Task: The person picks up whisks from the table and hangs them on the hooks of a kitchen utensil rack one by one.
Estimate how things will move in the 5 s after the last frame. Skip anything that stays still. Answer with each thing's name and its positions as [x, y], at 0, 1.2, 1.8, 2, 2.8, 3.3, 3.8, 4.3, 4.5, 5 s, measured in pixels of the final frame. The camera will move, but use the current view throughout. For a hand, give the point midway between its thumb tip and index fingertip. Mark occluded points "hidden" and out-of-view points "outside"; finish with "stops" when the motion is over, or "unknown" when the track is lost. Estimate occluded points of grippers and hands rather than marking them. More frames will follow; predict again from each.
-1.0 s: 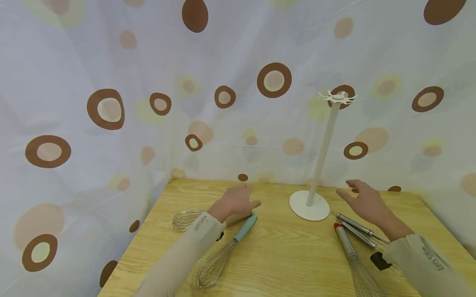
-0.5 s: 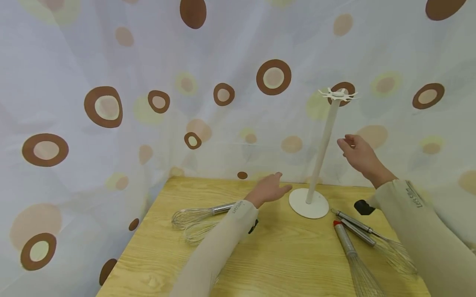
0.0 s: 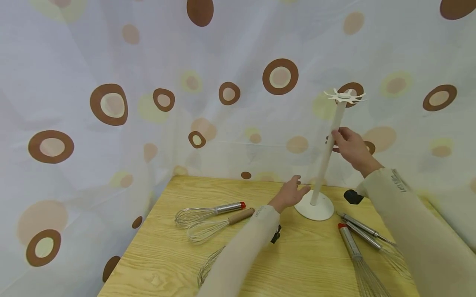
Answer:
white utensil rack: [327, 155] [322, 156] [321, 163] [319, 167] [301, 189] [296, 195] stops
left hand: [308, 179] [320, 177] [319, 191] [317, 196] [302, 216] [298, 221] [291, 168] [291, 128] [295, 127] [297, 130]
right hand: [333, 130] [325, 135] [323, 144] [321, 149] [304, 167] [299, 170] [338, 196] [355, 224] [355, 231] [348, 236]

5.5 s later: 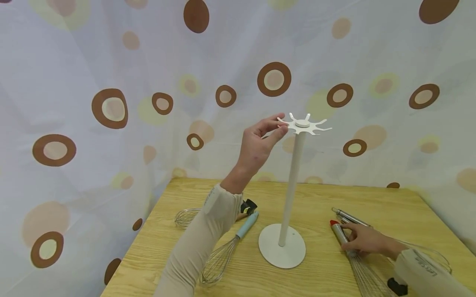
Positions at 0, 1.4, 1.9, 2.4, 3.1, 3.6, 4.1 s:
large steel whisk with red cap: [349, 251] [341, 181] [331, 170] [323, 171] [307, 169] stops
right hand: [341, 231] [340, 164] [333, 152] [324, 154] [324, 170] [340, 197] [350, 219]

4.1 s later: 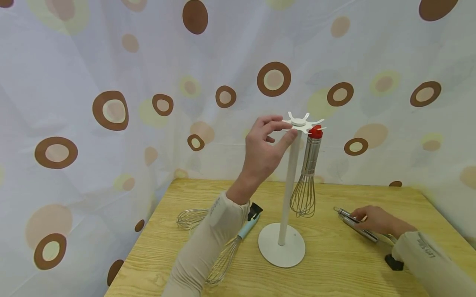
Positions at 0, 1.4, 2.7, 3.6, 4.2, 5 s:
white utensil rack: [289, 188] [283, 187] [278, 184] stops
small steel whisk: [373, 239] [347, 219] [318, 163] [307, 168] [298, 173] [298, 173]
left hand: [297, 131] [286, 130] [275, 126] [272, 123] [282, 130] [284, 130]
right hand: [352, 219] [339, 204] [320, 149] [309, 154] [332, 180] [359, 211]

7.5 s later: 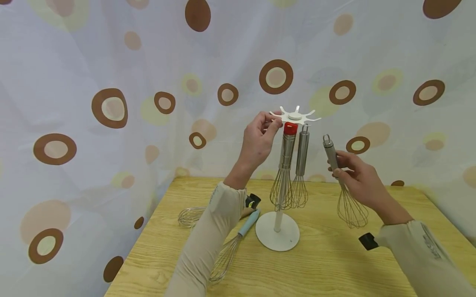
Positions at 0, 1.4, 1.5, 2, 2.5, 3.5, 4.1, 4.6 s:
steel balloon whisk with slim handle: [340, 178] [323, 169] [321, 169] [312, 169] [307, 165] stops
left hand: [283, 123] [283, 123] [283, 123] [284, 123] [272, 147] [258, 217] [256, 223] [257, 216]
right hand: [334, 161] [319, 148] [318, 148] [316, 148] [327, 134] [317, 120] stops

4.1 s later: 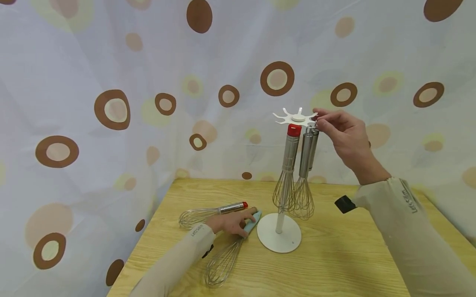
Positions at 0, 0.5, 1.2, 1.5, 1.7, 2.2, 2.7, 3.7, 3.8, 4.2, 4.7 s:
whisk with light blue handle: [242, 235] [244, 230] [248, 184] [254, 171] [259, 167] [263, 166] [261, 166] [275, 171] [278, 172] [280, 173] [282, 189]
left hand: [258, 225] [259, 218] [255, 171] [259, 156] [266, 151] [270, 152] [268, 153] [279, 158] [280, 158] [275, 157] [253, 176]

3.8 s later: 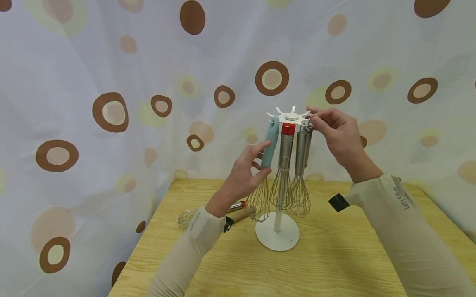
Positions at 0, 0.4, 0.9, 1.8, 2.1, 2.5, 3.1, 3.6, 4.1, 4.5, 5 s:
white utensil rack: [283, 178] [283, 178] [281, 181] [279, 190] stops
whisk with light blue handle: [266, 167] [267, 168] [270, 184] stops
whisk with wooden handle: [234, 217] [234, 217] [234, 217] [234, 217] [229, 220] [229, 220] [233, 202] [242, 175] [245, 165] stops
left hand: [275, 156] [269, 155] [249, 175] [247, 210] [248, 211] [246, 211] [250, 189] [255, 161] [257, 148] [258, 146] [263, 149]

